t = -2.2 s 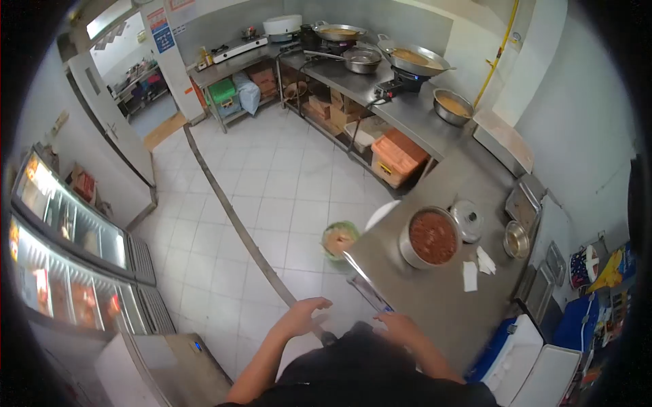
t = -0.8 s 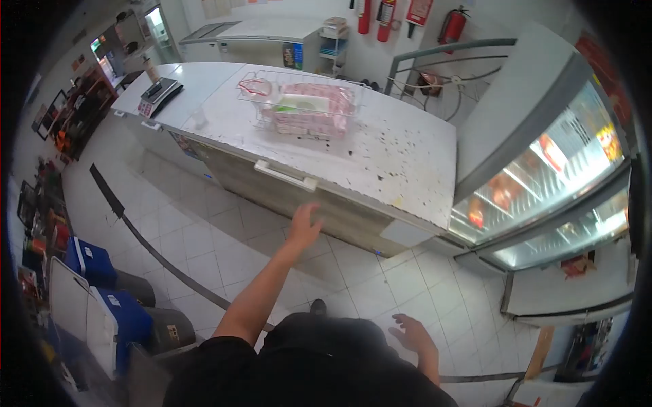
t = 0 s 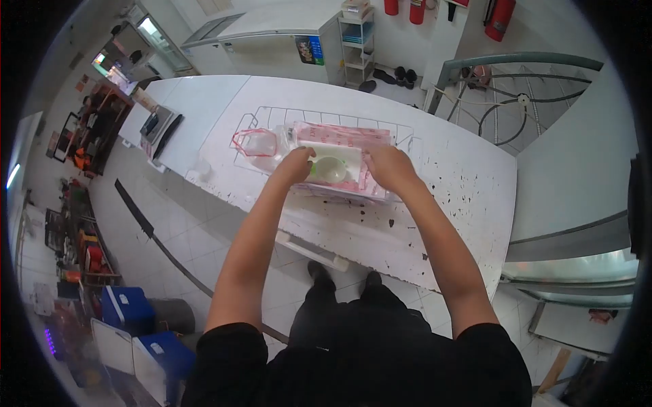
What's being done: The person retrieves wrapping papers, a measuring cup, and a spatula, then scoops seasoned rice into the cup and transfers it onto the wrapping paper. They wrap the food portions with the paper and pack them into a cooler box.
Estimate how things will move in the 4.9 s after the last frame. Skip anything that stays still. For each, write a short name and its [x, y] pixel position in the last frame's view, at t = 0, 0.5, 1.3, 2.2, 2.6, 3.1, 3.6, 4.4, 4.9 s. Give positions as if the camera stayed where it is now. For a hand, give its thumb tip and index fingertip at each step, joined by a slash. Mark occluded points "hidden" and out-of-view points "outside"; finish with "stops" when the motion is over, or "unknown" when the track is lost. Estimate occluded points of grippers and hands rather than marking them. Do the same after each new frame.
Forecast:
small white cup: [329, 169] [329, 169] [317, 172] [228, 185] [243, 286] [219, 337] [211, 374] outside outside
green rice paddle: [313, 169] [316, 160] [321, 147] [223, 203] [232, 300] [214, 347] [210, 381] outside outside
stack of pink printed wrapping papers: [344, 155] [335, 150] [344, 153] [331, 134] [326, 165] [338, 133] [188, 210] [197, 394] outside
left hand: [310, 160]/[313, 154] [309, 167]/[315, 158] [316, 163]/[315, 155] [227, 183]/[225, 178] [236, 287]/[232, 284] [216, 336]/[211, 334] [209, 375]/[207, 372] outside outside
right hand: [373, 160]/[371, 154] [353, 147]/[350, 137] [358, 159]/[350, 151] [371, 118]/[363, 109] [361, 169]/[350, 162] [345, 94]/[338, 92] [144, 193]/[150, 189] [191, 404]/[193, 403] outside

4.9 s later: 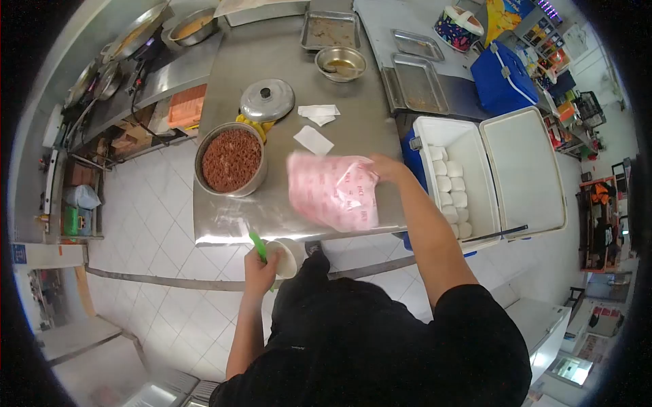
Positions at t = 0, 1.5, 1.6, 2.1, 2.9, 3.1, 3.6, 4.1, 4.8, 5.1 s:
small white cup: [282, 258] [368, 161] [368, 160] [365, 165] [379, 161] [368, 160] [233, 202] [252, 209] [233, 219] [245, 225]
green rice paddle: [260, 248] [288, 170] [277, 167] [311, 182] [378, 187] [387, 168] [314, 164] [286, 162] [287, 144] [282, 163]
stack of pink printed wrapping papers: [333, 191] [366, 185] stops
metal pot of red rice: [231, 160] [231, 159] [230, 160] [264, 174] [279, 181] stops
left hand: [279, 250]/[278, 249] [291, 179]/[276, 165] [281, 180]/[268, 169] [315, 196]/[302, 190] [386, 173]/[383, 171] [372, 175]/[366, 167] [253, 211]/[230, 198] [259, 215]/[254, 204] [245, 226]/[225, 215] [229, 229]/[236, 218]
right hand: [360, 168]/[358, 163] [373, 175]/[367, 146] [371, 174]/[368, 145] [369, 177]/[366, 150] [389, 162]/[389, 154] [399, 149]/[402, 153] [338, 180]/[329, 169] [301, 176]/[298, 167] [298, 151]/[301, 154] [301, 180]/[299, 165]

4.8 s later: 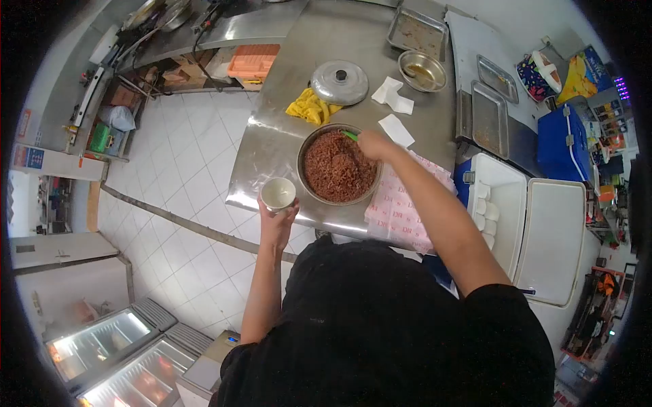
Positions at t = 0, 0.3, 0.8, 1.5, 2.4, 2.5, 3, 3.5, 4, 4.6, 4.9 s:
small white cup: [278, 194] [288, 204] [313, 221] [312, 209] [300, 202] [292, 198] [288, 214] [292, 190] [285, 208] [289, 214] [282, 216]
green rice paddle: [351, 135] [340, 154] [342, 164] [332, 139] [323, 142] [323, 147] [312, 139] [322, 163] [311, 140] [323, 158] [340, 169]
left hand: [288, 206]/[270, 187] [271, 204]/[281, 193] [297, 202]/[322, 202] [297, 193]/[315, 194] [289, 186]/[303, 187] [280, 178]/[293, 179] [277, 193]/[288, 194] [280, 170]/[291, 176] [279, 190]/[293, 193] [274, 195]/[288, 197] [266, 201]/[277, 200]
right hand: [360, 146]/[362, 150] [358, 179]/[360, 163] [364, 178]/[361, 163] [352, 145]/[353, 147] [343, 147]/[341, 146] [346, 155]/[345, 146] [347, 145]/[345, 138] [347, 182]/[344, 162] [338, 146]/[338, 146] [344, 161]/[345, 151] [312, 172]/[313, 164]

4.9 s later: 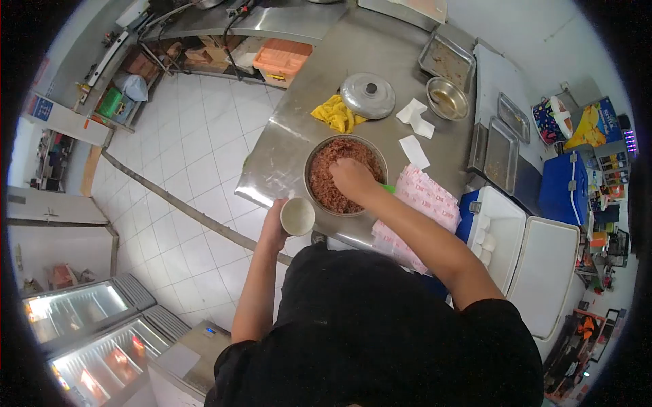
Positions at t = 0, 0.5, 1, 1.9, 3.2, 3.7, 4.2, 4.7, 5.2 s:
small white cup: [297, 217] [292, 219] [291, 215] [298, 206] [309, 191] [331, 176] [334, 160] [334, 168] [330, 175]
green rice paddle: [386, 188] [386, 188] [386, 188] [356, 171] hidden [380, 165] [367, 150] [368, 166] [371, 176]
left hand: [284, 199]/[294, 200] [281, 204]/[292, 204] [289, 201]/[295, 198] [280, 192]/[292, 189] [294, 176]/[304, 179] [323, 159]/[331, 159] [315, 150]/[329, 147] [324, 158]/[327, 154] [328, 161]/[329, 157]
right hand: [334, 179]/[336, 171] [367, 158]/[357, 159] unknown

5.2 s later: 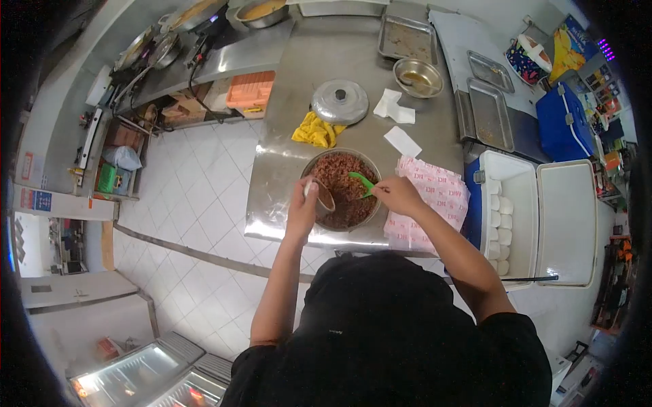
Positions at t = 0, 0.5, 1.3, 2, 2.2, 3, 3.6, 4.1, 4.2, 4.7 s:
small white cup: [320, 196] [334, 191] [312, 181] [441, 202] [442, 203] [327, 188] [323, 185] stops
green rice paddle: [363, 183] [349, 179] [350, 171] [470, 208] [477, 199] [362, 179] [334, 183] [345, 178] [348, 173] [326, 183]
left hand: [314, 184]/[314, 179] [323, 183]/[325, 171] [315, 188]/[298, 166] [442, 216]/[448, 203] [443, 215]/[452, 201] [333, 189]/[320, 175] [311, 172]/[319, 169] [322, 184]/[317, 171] [324, 186]/[314, 173] [327, 188]/[311, 177]
right hand: [375, 191]/[378, 193] [372, 192]/[369, 183] [359, 182]/[366, 187] [478, 224]/[470, 230] [485, 214]/[477, 220] [370, 186]/[373, 188] [350, 208]/[350, 191] [363, 193]/[362, 183] [361, 188]/[363, 189] [339, 199]/[342, 204]

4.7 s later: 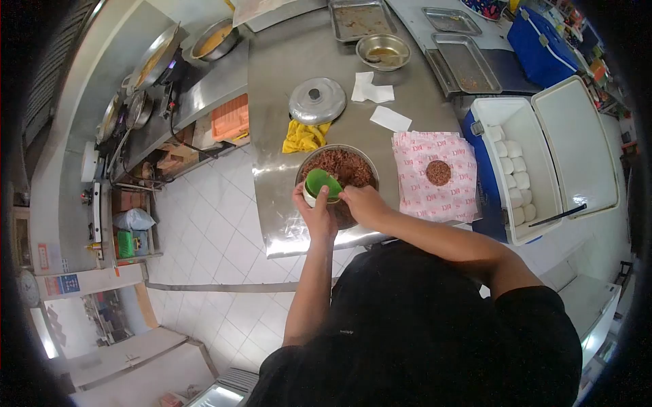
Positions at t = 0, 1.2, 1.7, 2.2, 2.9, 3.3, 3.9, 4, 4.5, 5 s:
small white cup: [319, 190] [358, 163] [308, 201] [315, 182] [317, 179] [298, 194] [420, 112] [427, 109] stops
green rice paddle: [325, 185] [391, 188] [344, 172] [330, 181] [328, 176] [337, 167] [350, 171] stops
left hand: [326, 189]/[308, 184] [330, 172]/[348, 155] [286, 201]/[300, 186] [298, 172]/[304, 167] [291, 174]/[304, 166] [277, 199]/[289, 183] [426, 187]/[417, 171] [434, 214]/[434, 189] [418, 216]/[419, 209] [454, 209]/[445, 185]
right hand: [342, 197]/[348, 201] [373, 179]/[369, 126] [359, 171]/[362, 167] [361, 187]/[335, 174] [338, 179]/[353, 182] [332, 176]/[333, 160] [419, 127]/[433, 88] [424, 120]/[437, 88] [461, 210]/[459, 199] [458, 189]/[460, 190]

